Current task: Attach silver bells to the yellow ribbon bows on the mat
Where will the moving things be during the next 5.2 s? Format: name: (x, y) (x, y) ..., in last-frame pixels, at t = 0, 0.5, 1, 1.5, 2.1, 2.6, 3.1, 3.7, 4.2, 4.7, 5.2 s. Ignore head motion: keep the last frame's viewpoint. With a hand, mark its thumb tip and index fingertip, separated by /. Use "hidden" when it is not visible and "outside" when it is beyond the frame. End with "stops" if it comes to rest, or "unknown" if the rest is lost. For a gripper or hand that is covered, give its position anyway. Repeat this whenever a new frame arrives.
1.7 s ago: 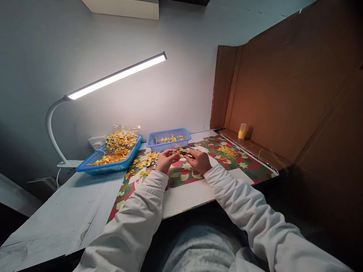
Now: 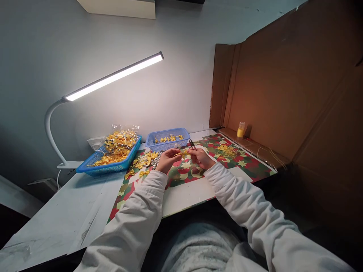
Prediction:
yellow ribbon bow with bell: (183, 153) (182, 153) (182, 152) (183, 152) (182, 152) (182, 153) (182, 153) (182, 154) (182, 155) (180, 154) (175, 143)
left hand: (183, 156)/(180, 153) (183, 156)/(181, 152) (181, 155)/(179, 152) (182, 153)/(180, 152) (181, 154)/(177, 152) (182, 155)/(178, 153) (182, 155)/(178, 153) (182, 156)/(179, 154) (183, 156)/(179, 154) (181, 156)/(178, 154) (174, 147)/(173, 144)
right hand: (187, 151)/(190, 153) (185, 150)/(192, 154) (185, 150)/(191, 154) (186, 148)/(190, 153) (187, 154)/(188, 157) (186, 155)/(189, 158) (186, 155)/(189, 159) (186, 155)/(190, 161) (186, 155)/(192, 161) (194, 147)/(194, 154) (195, 144)/(198, 153)

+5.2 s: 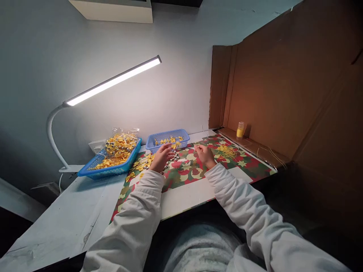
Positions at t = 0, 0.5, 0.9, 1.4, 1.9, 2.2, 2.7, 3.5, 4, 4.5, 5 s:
thin gold thread loop: hidden hidden hidden hidden (188, 154) (183, 159) stops
left hand: (173, 149)/(173, 146) (178, 163)/(178, 162) (180, 169)/(180, 168) (177, 162)/(179, 162) (184, 162)/(183, 164) (184, 161)/(183, 165) (181, 155)/(183, 157) (186, 160)/(185, 161) (185, 161)/(182, 163) (186, 163)/(182, 165) (183, 162)/(182, 165)
right hand: (195, 145)/(198, 154) (195, 153)/(198, 155) (192, 161)/(193, 160) (187, 166)/(189, 168) (189, 152)/(187, 155) (185, 158)/(185, 159) (185, 160)/(187, 163) (185, 157)/(185, 159) (182, 160)/(185, 162) (186, 158)/(187, 160) (185, 158)/(186, 161)

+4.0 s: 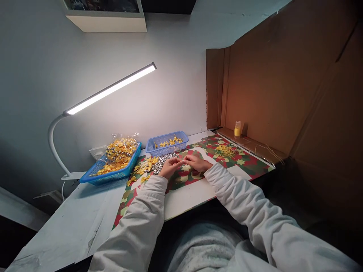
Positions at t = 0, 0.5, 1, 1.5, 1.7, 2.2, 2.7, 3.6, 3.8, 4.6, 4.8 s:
left hand: (185, 162)/(182, 164) (186, 164)/(182, 166) (183, 163)/(182, 166) (182, 163)/(182, 166) (182, 162)/(180, 166) (181, 160)/(180, 164) (181, 160)/(179, 164) (181, 160)/(179, 164) (181, 158)/(179, 163) (180, 156)/(180, 156) (182, 159)/(181, 157)

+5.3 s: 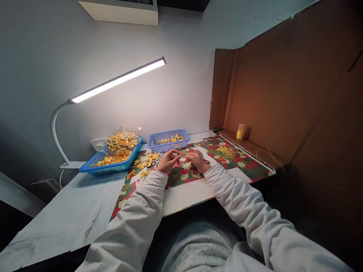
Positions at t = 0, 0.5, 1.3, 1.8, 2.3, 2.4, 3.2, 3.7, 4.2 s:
small silver bell: hidden hidden hidden (176, 153) (175, 154) (174, 154) (182, 155) (189, 157) (185, 157)
left hand: (182, 156)/(179, 155) (181, 156)/(177, 155) (176, 158)/(178, 157) (177, 154)/(178, 154) (176, 154)/(177, 157) (176, 154)/(176, 158) (184, 160)/(184, 157) (192, 157)/(192, 163) (187, 155)/(188, 160)
right hand: (186, 158)/(187, 161) (188, 158)/(189, 162) (188, 159)/(189, 163) (192, 151)/(191, 153) (193, 150)/(191, 152) (192, 150)/(191, 152) (192, 149)/(191, 151) (190, 152)/(189, 153) (195, 158)/(200, 159)

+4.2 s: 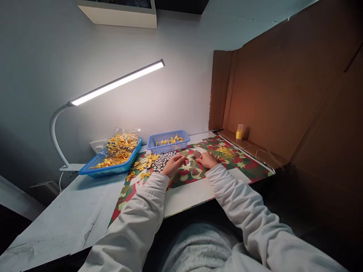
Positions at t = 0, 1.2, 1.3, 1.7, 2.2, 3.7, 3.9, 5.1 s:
small silver bell: (185, 158) (183, 157) (183, 157) (170, 152) (178, 157) (189, 152) (188, 154) (185, 155)
yellow ribbon bow: hidden hidden hidden hidden hidden (147, 168) (159, 150) (178, 155)
left hand: (187, 156)/(188, 161) (184, 158)/(183, 163) (184, 158)/(183, 163) (171, 151)/(171, 154) (174, 151)/(174, 155) (152, 164)/(146, 164) (161, 151)/(159, 150) (176, 156)/(176, 153)
right hand: (195, 159)/(200, 160) (188, 154)/(194, 160) (188, 153)/(194, 159) (193, 156)/(200, 158) (183, 157)/(178, 167) (189, 151)/(191, 152) (186, 154)/(187, 155) (185, 154)/(184, 156)

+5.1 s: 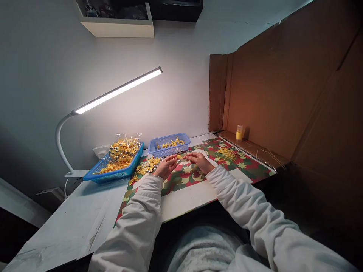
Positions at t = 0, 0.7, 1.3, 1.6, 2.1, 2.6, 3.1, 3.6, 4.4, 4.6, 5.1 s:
yellow ribbon bow: (179, 157) (182, 159) (183, 159) (183, 160) (183, 160) (184, 158) (183, 159) (184, 159) (185, 157) (184, 157) (187, 156)
left hand: (178, 159)/(177, 156) (180, 162)/(180, 156) (182, 161)/(182, 156) (181, 162)/(182, 156) (182, 162)/(182, 156) (181, 162)/(181, 155) (181, 162)/(182, 156) (183, 163)/(183, 156) (184, 162)/(183, 156) stops
right hand: (186, 156)/(185, 158) (182, 164)/(182, 165) (185, 161)/(185, 164) (185, 161)/(186, 164) (185, 161)/(186, 164) (186, 161)/(185, 163) (186, 161)/(184, 164) (184, 161)/(184, 164) (185, 162)/(183, 161) (185, 163)/(184, 164) (188, 158)/(186, 157)

